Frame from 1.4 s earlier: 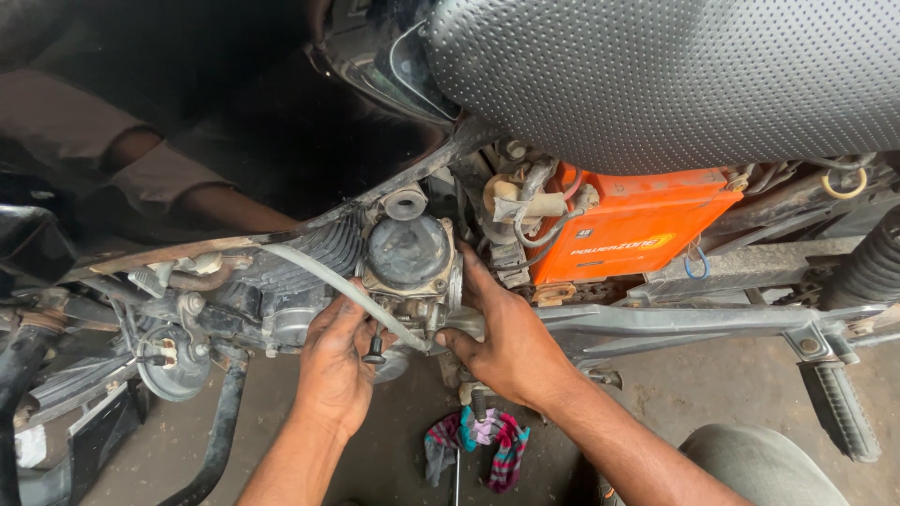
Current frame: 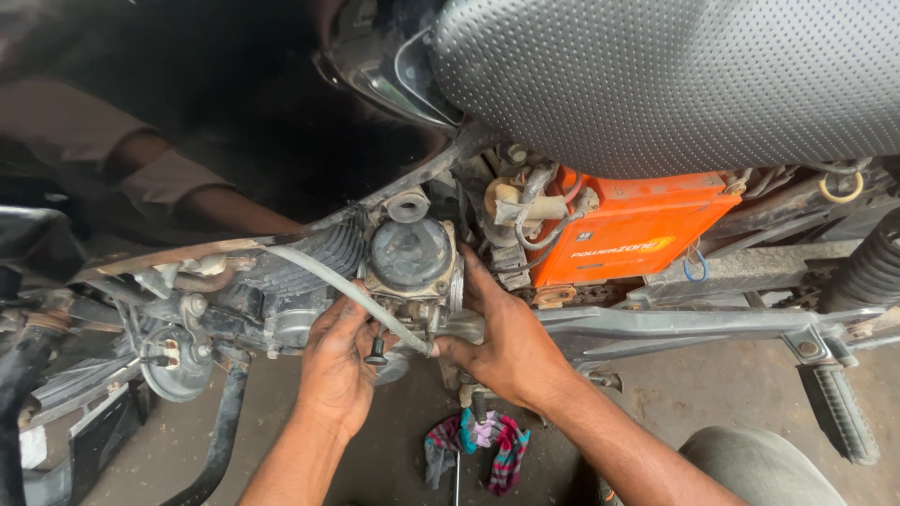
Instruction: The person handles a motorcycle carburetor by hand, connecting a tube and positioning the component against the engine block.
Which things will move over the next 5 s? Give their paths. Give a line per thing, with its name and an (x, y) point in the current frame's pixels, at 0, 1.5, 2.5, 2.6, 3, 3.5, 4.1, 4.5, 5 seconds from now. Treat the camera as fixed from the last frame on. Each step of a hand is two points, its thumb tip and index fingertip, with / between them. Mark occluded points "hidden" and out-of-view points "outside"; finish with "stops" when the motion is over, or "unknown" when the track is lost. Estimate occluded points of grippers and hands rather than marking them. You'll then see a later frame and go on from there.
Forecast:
grey fuel tube: (350, 290) (350, 290) (350, 290) (350, 290) (350, 290) (350, 290) (369, 286) (377, 278) (380, 270)
left hand: (359, 292)/(378, 290) (148, 264)/(157, 284) (87, 282)/(153, 304) (82, 290)/(159, 310) (126, 300)/(194, 307) (243, 353)/(291, 357) (430, 349)/(423, 332) (424, 339)/(426, 329) (416, 330)/(426, 330)
right hand: (436, 348)/(465, 239) (440, 337)/(472, 243) (421, 338)/(462, 251) (414, 339)/(464, 251) (429, 351)/(475, 270) (435, 347)/(471, 260) (442, 336)/(478, 255) (439, 332)/(478, 255) (434, 330)/(480, 256)

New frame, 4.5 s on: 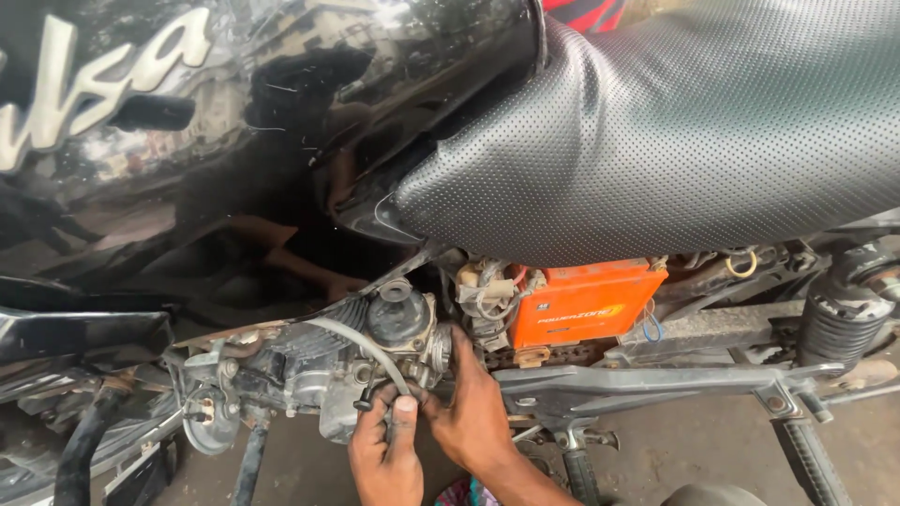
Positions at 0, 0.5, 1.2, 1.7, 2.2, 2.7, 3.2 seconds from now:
metal carburetor: (405, 337) (402, 337) (400, 333) (401, 333) (399, 339) (406, 361) (428, 379)
grey fuel tube: (368, 344) (371, 337) (368, 338) (374, 327) (375, 334) (369, 353) (389, 340)
left hand: (407, 399)/(411, 389) (400, 391)/(410, 391) (398, 389)/(402, 380) (391, 379)/(401, 372) (385, 401)/(396, 391) (381, 434)/(402, 435) (387, 447)/(412, 452)
right hand: (421, 392)/(456, 323) (417, 391)/(458, 324) (410, 387)/(452, 322) (412, 389)/(454, 321) (413, 394)/(450, 323) (425, 417)/(455, 341) (441, 448)/(471, 368)

